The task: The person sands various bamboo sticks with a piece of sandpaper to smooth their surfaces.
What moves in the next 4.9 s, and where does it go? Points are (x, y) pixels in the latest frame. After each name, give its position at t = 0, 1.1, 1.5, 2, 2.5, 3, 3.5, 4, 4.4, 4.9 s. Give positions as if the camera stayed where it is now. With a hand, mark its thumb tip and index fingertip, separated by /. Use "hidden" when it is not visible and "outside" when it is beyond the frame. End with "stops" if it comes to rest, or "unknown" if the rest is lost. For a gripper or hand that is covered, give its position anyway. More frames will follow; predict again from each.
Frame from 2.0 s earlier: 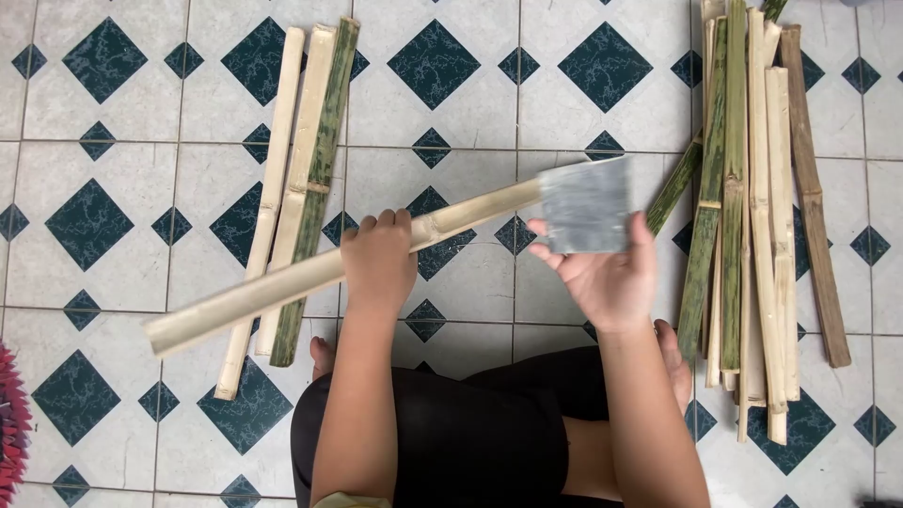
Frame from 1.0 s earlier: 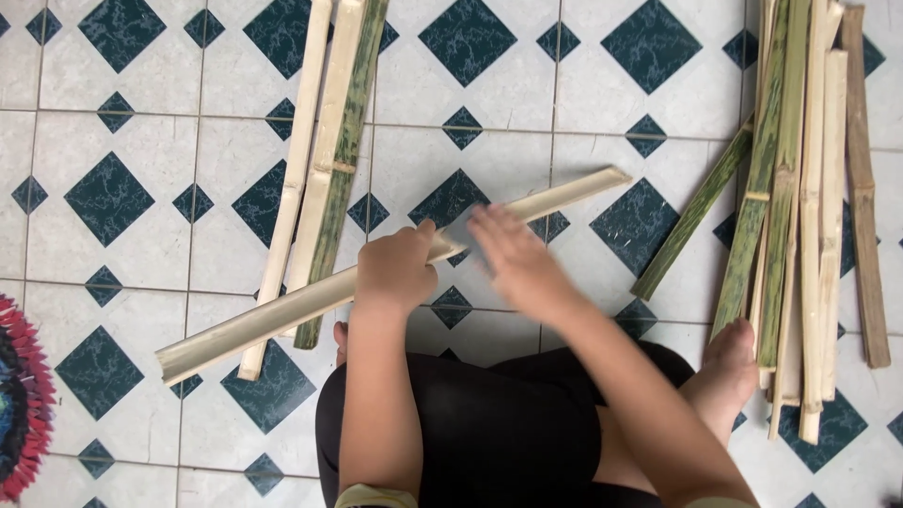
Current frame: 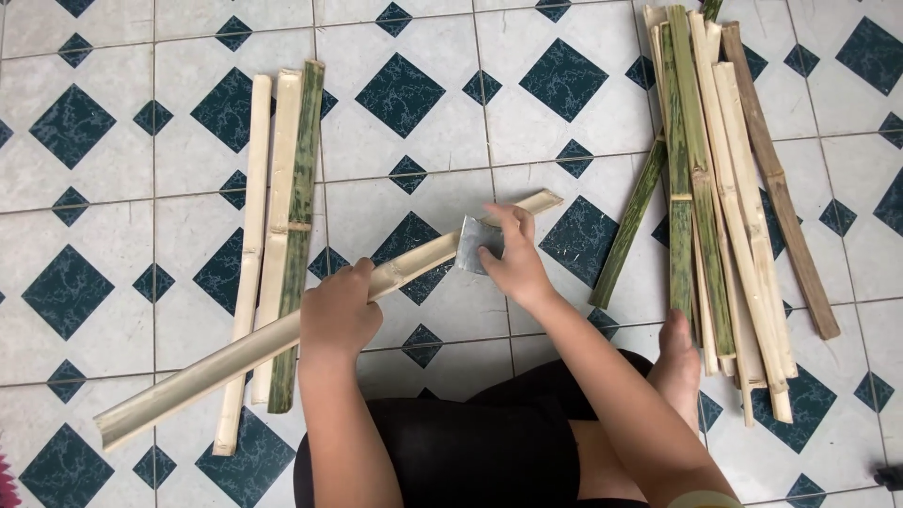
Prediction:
split bamboo strip, green outside and pale inside: (346, 298) (350, 295) (354, 299) (363, 297) (379, 301) (374, 300) (376, 300) (351, 281) (365, 270) (375, 279)
grey sandpaper piece: (481, 246) (466, 245) (454, 255) (461, 251) (442, 256) (473, 239) (462, 249) (440, 256) (491, 218) (460, 230)
left hand: (359, 308)/(369, 274) (360, 306)/(368, 279) (363, 309)/(371, 281) (369, 307)/(379, 276) (391, 309)/(395, 281) (389, 303)/(393, 287) (381, 304)/(389, 298) (379, 274)/(391, 251) (386, 268)/(394, 240) (394, 275)/(405, 247)
right hand: (482, 251)/(486, 208) (480, 258)/(464, 242) (466, 266)/(475, 222) (470, 257)/(458, 234) (449, 264)/(435, 261) (464, 266)/(457, 232) (463, 272)/(446, 245) (432, 303)/(429, 240) (476, 255)/(487, 201) (472, 255)/(442, 223)

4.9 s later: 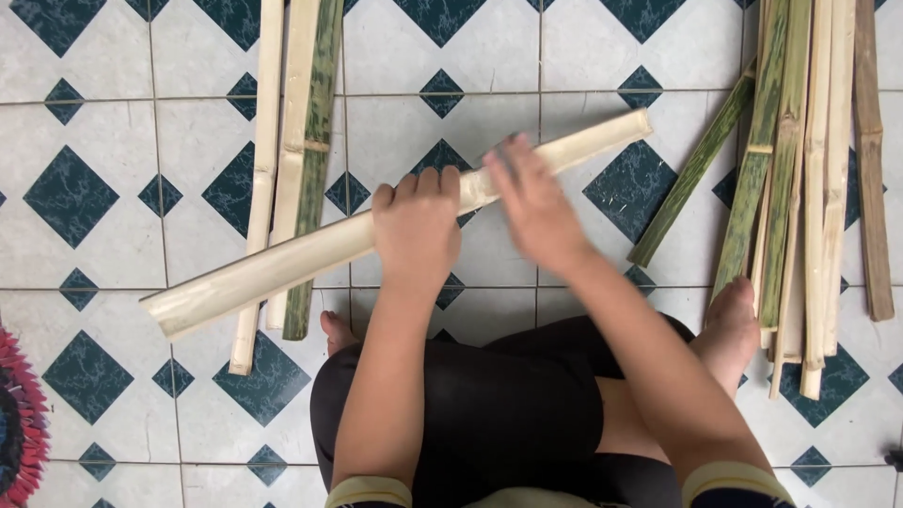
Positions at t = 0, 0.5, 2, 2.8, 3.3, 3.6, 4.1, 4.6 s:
split bamboo strip, green outside and pale inside: (406, 214) (375, 204) (377, 255) (382, 259) stops
grey sandpaper piece: (508, 167) (508, 160) (522, 172) (525, 173) (522, 171) (523, 173) (528, 172) (490, 196)
left hand: (427, 213)/(444, 181) (407, 211)/(416, 169) (384, 265)/(391, 246) (388, 275)/(396, 252) (393, 274)/(398, 251) stops
right hand: (517, 197)/(488, 156) (543, 205)/(500, 144) (543, 209)/(502, 153) (542, 207)/(504, 150) (535, 201)/(506, 148) (525, 203)/(505, 156) (518, 209)/(508, 164) (487, 224)/(469, 178)

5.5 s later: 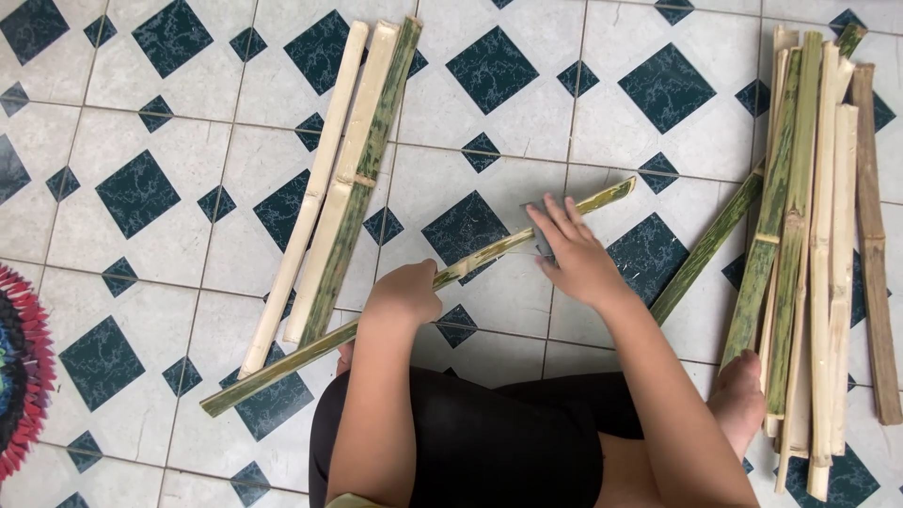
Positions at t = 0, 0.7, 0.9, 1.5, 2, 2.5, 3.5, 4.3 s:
split bamboo strip, green outside and pale inside: (420, 288) (415, 291) (414, 293) (413, 292) (409, 290) (413, 288) (424, 267) (439, 255)
grey sandpaper piece: (547, 230) (517, 248) (556, 230) (529, 233) (555, 226) (522, 233) (524, 231) (544, 219)
left hand: (421, 307)/(428, 274) (437, 303)/(433, 269) (440, 301)/(435, 269) (440, 297)/(435, 271) (432, 295)/(431, 269) (430, 296)/(426, 271) (437, 276)/(436, 264) (429, 270)/(437, 257)
right hand: (540, 261)/(529, 209) (495, 278)/(492, 229) (526, 256)/(534, 210) (538, 263)/(506, 228) (555, 257)/(537, 215) (522, 263)/(501, 223) (523, 267)/(510, 221) (528, 250)/(539, 207)

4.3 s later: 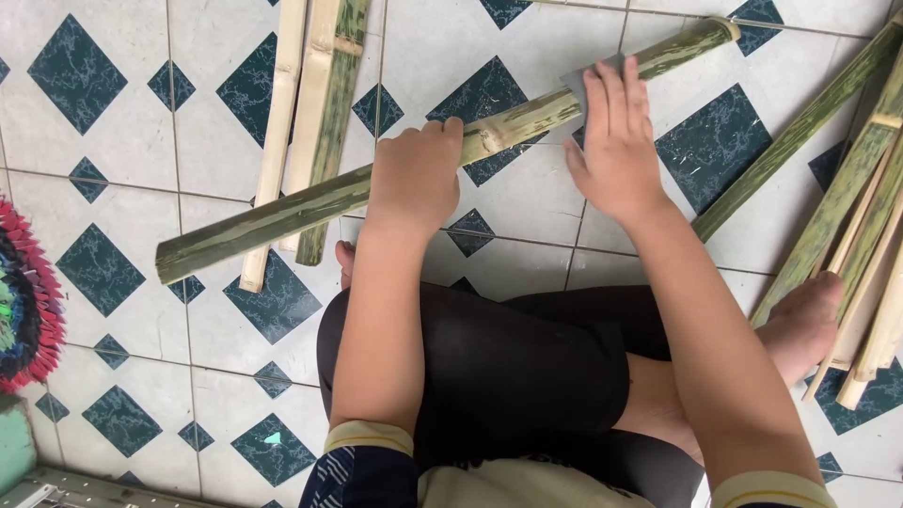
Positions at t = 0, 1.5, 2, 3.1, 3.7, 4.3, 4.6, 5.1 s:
split bamboo strip, green outside and pale inside: (449, 148) (432, 168) (433, 157) (443, 163) (438, 166) (430, 170) (443, 171) (432, 192)
grey sandpaper piece: (593, 93) (574, 102) (593, 111) (569, 123) (596, 116) (557, 129) (573, 116) (547, 122)
left hand: (435, 168)/(446, 151) (404, 189)/(443, 159) (405, 176)/(453, 147) (457, 176)/(451, 162) (438, 180)/(445, 168) (447, 185)/(451, 162) (444, 176)/(438, 186) (469, 199)/(446, 212)
right hand: (566, 138)/(588, 74) (556, 145)/(550, 88) (580, 132)/(578, 88) (561, 123)/(546, 98) (538, 157)/(531, 108) (546, 148)/(526, 116) (573, 149)/(566, 87) (553, 145)/(535, 107)

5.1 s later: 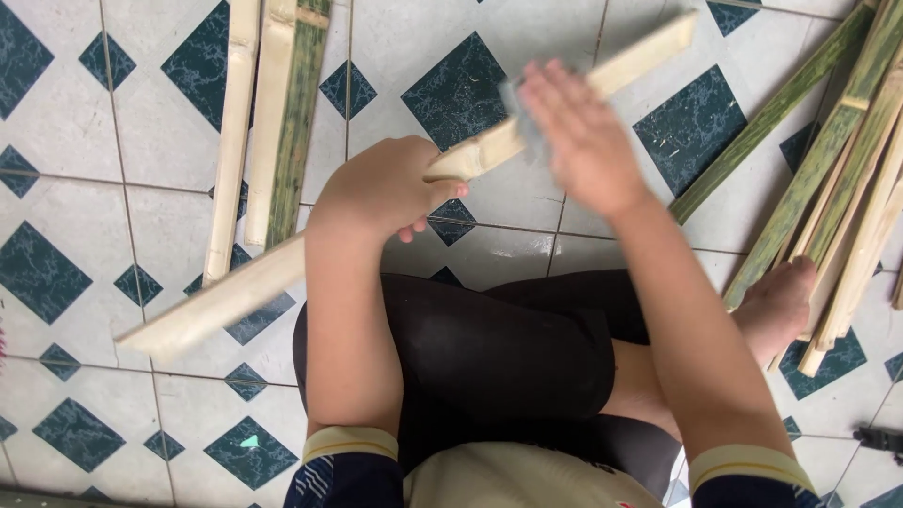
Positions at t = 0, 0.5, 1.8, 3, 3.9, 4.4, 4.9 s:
split bamboo strip, green outside and pale inside: (416, 181) (390, 182) (398, 171) (354, 130) (337, 97) stops
grey sandpaper piece: (533, 102) (506, 127) (582, 72) (610, 64) (587, 70) (611, 68) (565, 74)
left hand: (457, 187)/(432, 202) (405, 196)/(411, 187) (408, 191)/(401, 180) (352, 137)/(393, 113) (339, 107)/(377, 64) (322, 121)/(367, 82) (328, 129)/(367, 90)
right hand: (539, 126)/(521, 85) (519, 164)/(480, 114) (601, 105)/(566, 54) (619, 95)/(595, 33) (591, 101)/(569, 48) (616, 95)/(602, 44) (601, 122)/(544, 56)

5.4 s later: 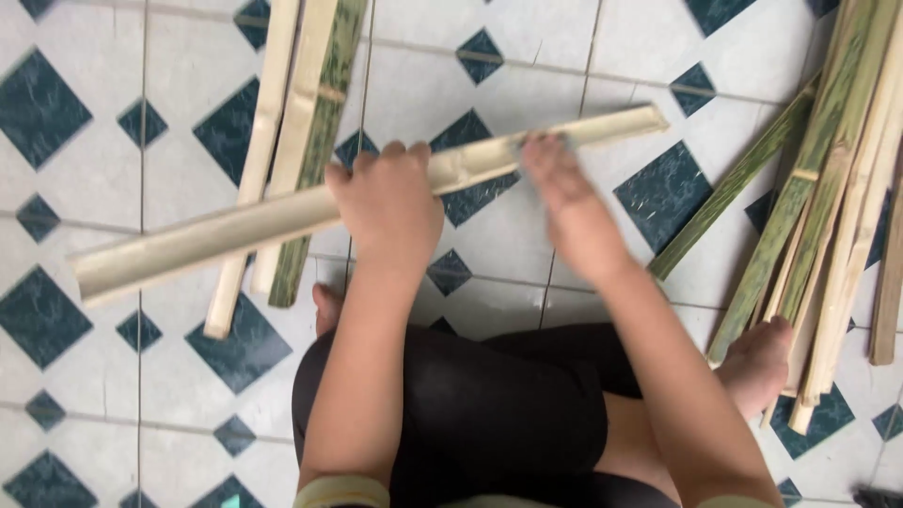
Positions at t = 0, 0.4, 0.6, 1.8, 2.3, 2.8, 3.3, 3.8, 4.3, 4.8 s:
split bamboo strip, green outside and pale inside: (381, 189) (416, 180) (411, 183) (384, 192) (349, 187) (334, 205) (336, 229) (350, 240) (369, 241) (377, 232)
grey sandpaper piece: (543, 152) (567, 142) (530, 164) (601, 135) (548, 160) (598, 136) (540, 165) (578, 136) (499, 188) (561, 165)
left hand: (401, 197)/(421, 164) (427, 203)/(430, 169) (430, 204)/(433, 169) (408, 202)/(423, 165) (375, 200)/(394, 163) (347, 214)/(366, 186) (348, 233)/(364, 215) (359, 245)/(365, 236) (379, 244)/(384, 235) (379, 239)/(386, 226)
right hand: (549, 190)/(522, 150) (570, 176)/(539, 135) (543, 193)/(512, 153) (613, 161)/(594, 116) (569, 192)/(536, 148) (613, 168)/(589, 120) (553, 193)/(522, 154) (596, 171)/(566, 117) (529, 219)/(485, 179) (585, 167)/(556, 133)

